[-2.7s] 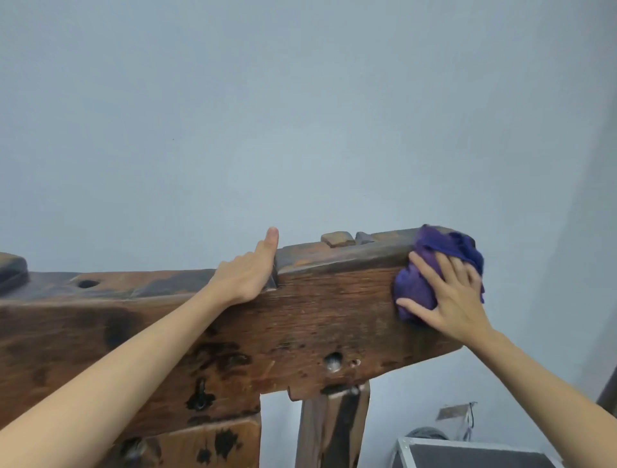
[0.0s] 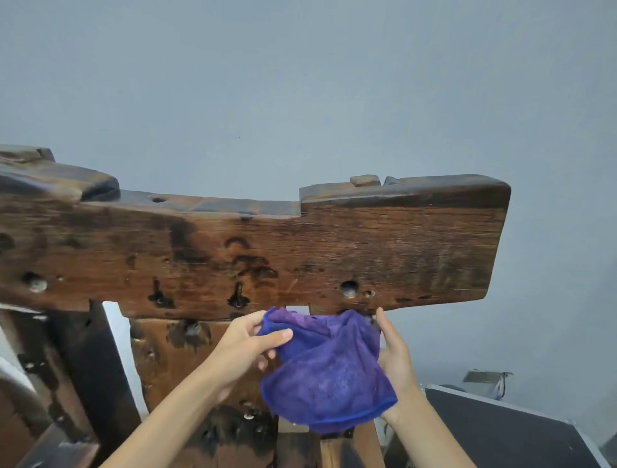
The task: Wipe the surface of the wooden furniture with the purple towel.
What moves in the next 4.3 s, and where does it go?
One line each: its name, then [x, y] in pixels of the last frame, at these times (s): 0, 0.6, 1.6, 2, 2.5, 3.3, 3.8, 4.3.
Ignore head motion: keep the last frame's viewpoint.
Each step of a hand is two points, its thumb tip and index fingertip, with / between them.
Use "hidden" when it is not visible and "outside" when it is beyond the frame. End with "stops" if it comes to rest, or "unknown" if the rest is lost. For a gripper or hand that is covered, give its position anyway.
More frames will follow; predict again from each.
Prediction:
purple towel: [328, 369] [302, 359] [367, 358] [453, 221] [349, 280] [391, 280] [321, 259] [289, 207]
left hand: [292, 335]/[294, 325] [294, 284]/[309, 267] [327, 321]/[300, 288] [413, 196]/[421, 191] [318, 183]/[321, 187] [314, 154]/[324, 187] [299, 156]/[314, 184] outside
right hand: [370, 308]/[333, 321] [319, 379]/[317, 339] [406, 313]/[398, 298] [446, 191]/[460, 166] [318, 297]/[306, 274] [363, 299]/[347, 271] [287, 267]/[278, 241] [243, 204]/[247, 217]

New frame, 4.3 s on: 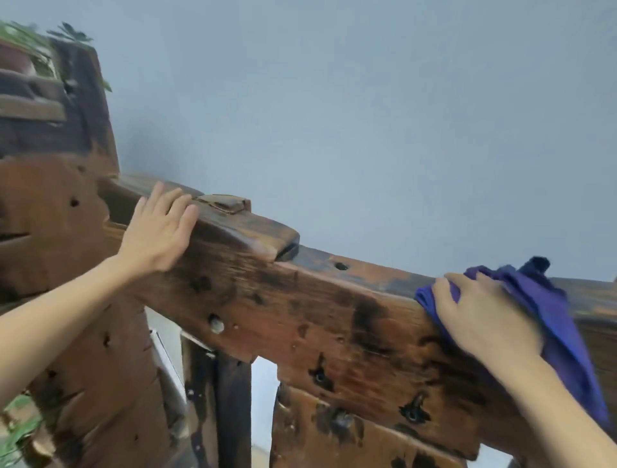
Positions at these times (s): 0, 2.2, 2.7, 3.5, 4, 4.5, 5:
purple towel: [530, 314] hidden hidden outside outside outside outside
left hand: [188, 213]/[187, 203] [105, 219]/[113, 207] [283, 254]/[287, 260] [604, 292]/[595, 289] [596, 292]/[586, 280] [592, 290]/[590, 280] [514, 407]/[528, 376]

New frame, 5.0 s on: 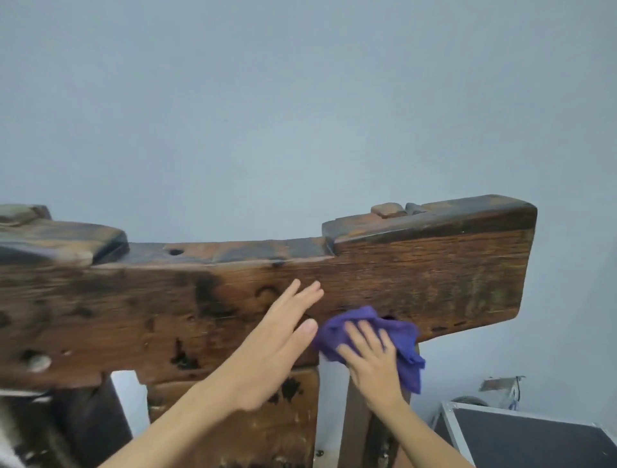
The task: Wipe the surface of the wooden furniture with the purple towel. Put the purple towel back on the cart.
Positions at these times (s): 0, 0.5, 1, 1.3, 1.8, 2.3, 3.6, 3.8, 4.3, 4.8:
purple towel: [373, 343] [294, 390] [285, 453] outside hidden hidden hidden hidden hidden hidden
left hand: [310, 310]/[321, 288] [270, 391]/[271, 362] [276, 417]/[292, 392] outside unknown
right hand: [354, 357]/[339, 337] [310, 360]/[309, 352] [310, 405]/[297, 390] outside unknown

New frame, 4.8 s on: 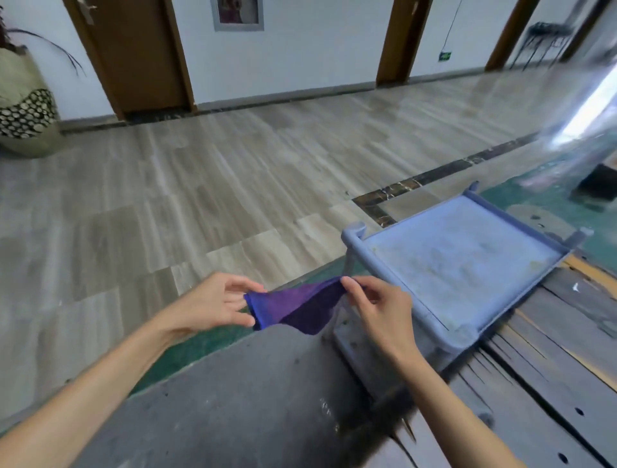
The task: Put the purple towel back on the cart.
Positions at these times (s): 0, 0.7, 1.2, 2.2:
purple towel: [297, 306] [403, 150] [399, 188] [398, 299]
left hand: [254, 327]/[265, 300] [394, 91]/[401, 96] [397, 154]/[395, 160] [360, 273]/[357, 275]
right hand: [343, 282]/[340, 288] [500, 80]/[489, 88] [476, 172]/[468, 178] [374, 334]/[378, 328]

